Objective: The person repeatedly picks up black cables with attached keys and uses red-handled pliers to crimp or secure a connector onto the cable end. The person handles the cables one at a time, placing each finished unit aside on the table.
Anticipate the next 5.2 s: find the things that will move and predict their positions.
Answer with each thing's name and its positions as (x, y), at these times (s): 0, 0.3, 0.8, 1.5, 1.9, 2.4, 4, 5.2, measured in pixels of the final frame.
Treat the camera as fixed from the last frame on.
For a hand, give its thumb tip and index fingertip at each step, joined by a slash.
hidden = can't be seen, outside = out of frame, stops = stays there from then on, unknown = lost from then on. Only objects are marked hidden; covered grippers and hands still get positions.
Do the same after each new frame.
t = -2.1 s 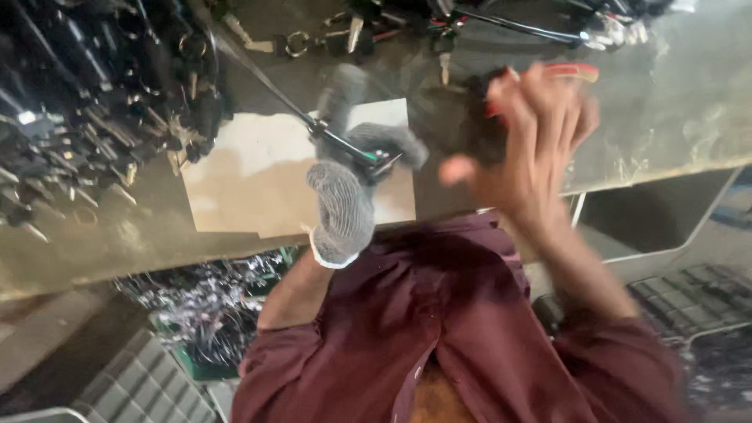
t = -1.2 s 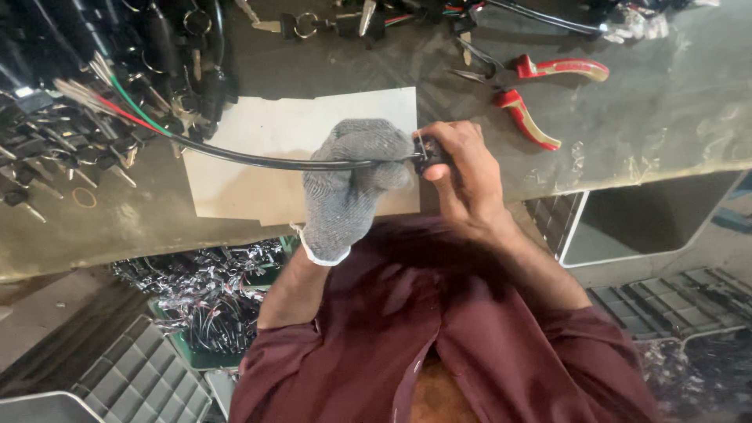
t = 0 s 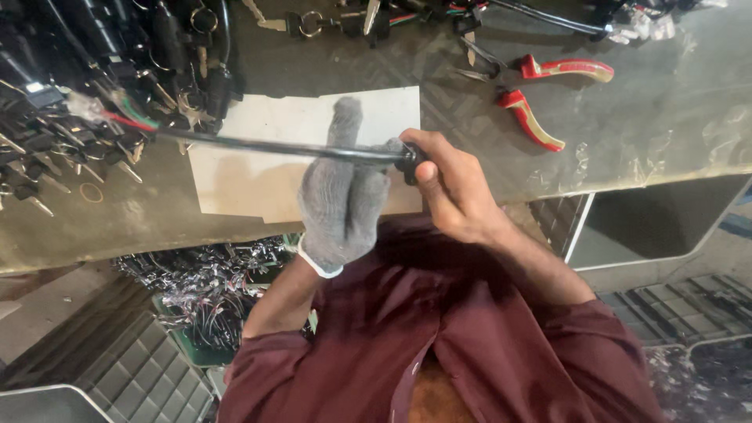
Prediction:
red-handled pliers: (524, 88) (524, 88) (524, 88) (524, 88) (557, 117) (433, 171) (439, 184) (469, 105)
black key-switch cable: (305, 150) (321, 139) (327, 258) (342, 98) (429, 121) (441, 130) (445, 138) hidden
left hand: (387, 173)/(385, 136) (411, 184)/(405, 158) (406, 259)/(410, 229) (361, 153)/(365, 119) (387, 196)/(409, 165) (395, 220)/(388, 151) (419, 220)/(400, 140) (411, 144)/(359, 66)
right hand: (416, 171)/(405, 145) (420, 183)/(418, 189) (411, 236)/(388, 231) (430, 165)/(496, 92) (524, 154)/(508, 113) (410, 158)/(439, 145) (410, 166)/(440, 156) (547, 62)/(547, 54)

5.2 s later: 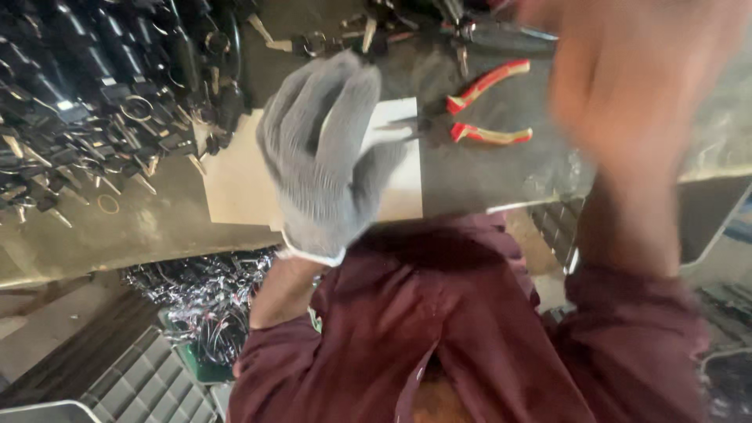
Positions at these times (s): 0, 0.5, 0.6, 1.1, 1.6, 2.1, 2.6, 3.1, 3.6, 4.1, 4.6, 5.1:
red-handled pliers: (465, 118) (465, 118) (465, 118) (465, 118) (465, 118) (465, 118) (465, 118) (465, 118) (465, 118) (465, 118) (474, 114) (444, 168)
black key-switch cable: hidden (488, 122) (406, 196) (359, 177) (534, 253) (377, 137) (321, 191) (371, 121) (378, 120) (415, 103) (431, 94) (486, 146)
left hand: (410, 152)/(360, 81) (396, 180)/(411, 162) (385, 152)/(403, 140) (337, 192)/(373, 182) (505, 278)/(510, 263) (389, 167)/(391, 135) (422, 195)/(398, 168) (417, 180)/(417, 149) (437, 213)/(447, 172) (433, 184)/(439, 149) (385, 160)/(400, 140) (407, 198)/(397, 139)
right hand: (536, 74)/(534, 67) (472, 164)/(440, 164) (420, 204)/(401, 203) (404, 201)/(417, 174) (729, 246)/(653, 276) (414, 196)/(413, 150) (440, 185)/(424, 150) (429, 179)/(418, 156) (436, 202)/(408, 169) (448, 188)/(449, 136) (456, 147)/(490, 100) (420, 156)/(449, 139)

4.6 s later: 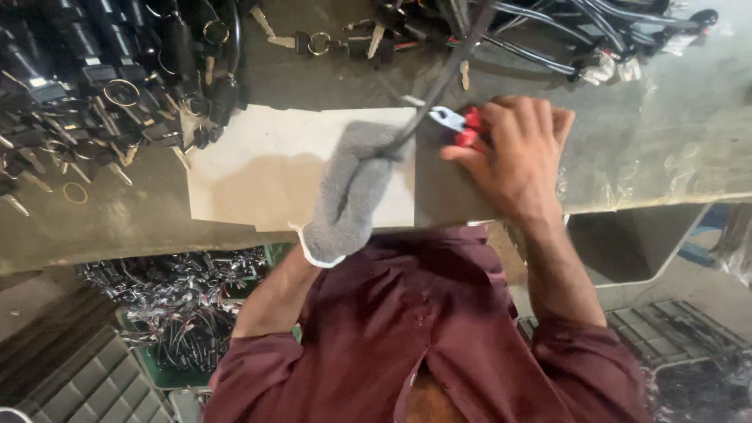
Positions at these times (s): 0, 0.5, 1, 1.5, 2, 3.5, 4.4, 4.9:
red-handled pliers: (470, 127) (440, 178) (437, 181) (446, 190) (442, 210) (457, 129) stops
black key-switch cable: (430, 103) (481, 159) (448, 137) (460, 145) (474, 150) hidden hidden hidden
black key-switch cable: hidden hidden hidden hidden hidden hidden (330, 256) (425, 243)
left hand: (380, 166)/(396, 146) (402, 205)/(393, 146) (417, 217)/(391, 156) (405, 213)/(408, 173) (406, 217)/(385, 177) (376, 146)/(335, 73) (337, 178)/(367, 172) (383, 243)/(394, 249)
right hand: (447, 158)/(483, 114) (412, 164)/(442, 150) (420, 183)/(432, 160) (423, 181)/(448, 166) (425, 206)/(434, 179) unknown

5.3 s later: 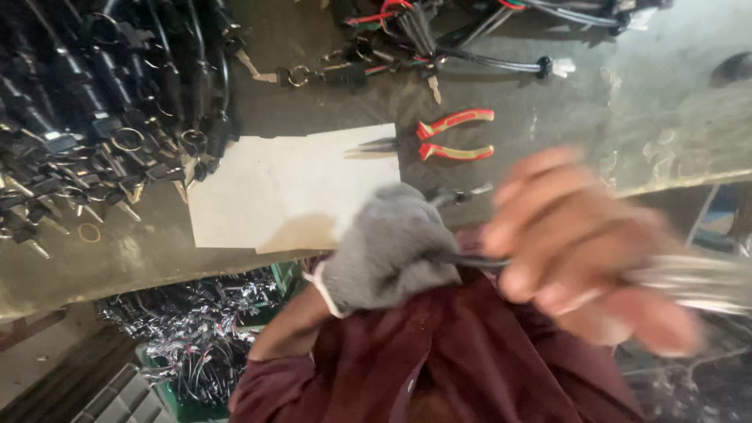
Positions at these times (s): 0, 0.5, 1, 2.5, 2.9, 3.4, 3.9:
red-handled pliers: (436, 140) (436, 140) (436, 140) (434, 143) (453, 175) (431, 180) (425, 190)
black key-switch cable: (470, 260) (312, 212) (292, 192) (314, 124) (421, 148) (444, 154) (424, 151)
left hand: (443, 264)/(441, 253) (386, 195)/(376, 174) (402, 216)/(385, 174) (343, 174)/(353, 149) (396, 214)/(399, 176) (411, 240)/(391, 164) (413, 224)/(369, 168)
right hand: (661, 266)/(553, 263) (399, 200)/(393, 170) (415, 207)/(401, 173) (410, 182)/(442, 126) (430, 174)/(429, 157) (403, 176)/(429, 159) (411, 199)/(425, 166)

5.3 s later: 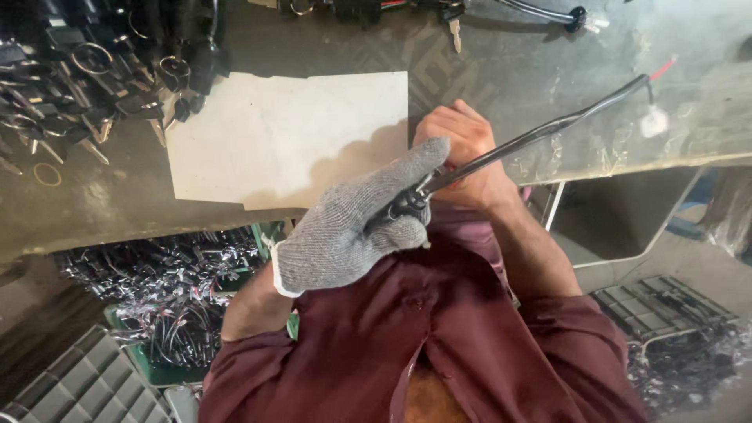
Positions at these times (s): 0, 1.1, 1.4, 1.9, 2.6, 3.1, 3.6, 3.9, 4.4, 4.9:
red-handled pliers: (444, 176) (473, 87) stops
black key-switch cable: hidden hidden (520, 29) outside (471, 56) (477, 123) (492, 74) (501, 97) (535, 70) (470, 81)
left hand: (420, 233)/(432, 153) (377, 73)/outside (438, 108)/outside (247, 22)/(301, 30) (405, 136)/(418, 108) (390, 112)/(394, 82) (415, 114)/(420, 72) (478, 22)/outside (419, 59)/outside (386, 27)/(404, 13)
right hand: (409, 168)/(431, 153) outside (580, 26)/(570, 1) outside outside (491, 101)/(473, 22) (506, 85)/(462, 55) (518, 123)/(470, 99) (545, 87)/(517, 64) (478, 93)/(457, 61)

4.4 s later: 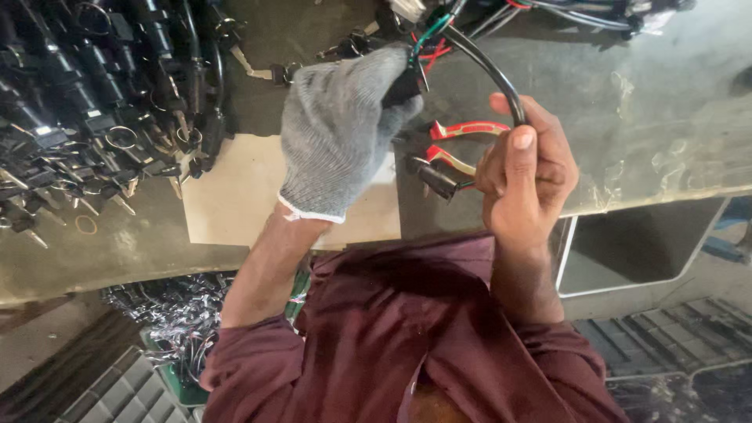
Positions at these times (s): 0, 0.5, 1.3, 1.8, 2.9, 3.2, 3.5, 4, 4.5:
black key-switch cable: (517, 115) (456, 127) (506, 144) (491, 151) (547, 113) (403, 224) (361, 208) (461, 261) (448, 121)
black key-switch cable with exposed colored wires: (432, 33) (433, 58) (431, 86) (409, 81) (426, 55) stops
left hand: (409, 109)/(393, 61) (376, 84)/(388, 74) (434, 114)/(426, 38) (392, 86)/(394, 73) (450, 202)/(426, 136) (448, 182)/(463, 153) (318, 190)/(349, 183) (467, 289)/(481, 272) (407, 177)/(414, 162)
right hand: (526, 132)/(502, 109) (464, 139)/(444, 109) (529, 155)/(503, 142) (500, 160)/(495, 137) (597, 115)/(573, 84) (440, 268)/(400, 249) (391, 224)/(379, 204) (571, 266)/(503, 288) (609, 134)/(631, 68)

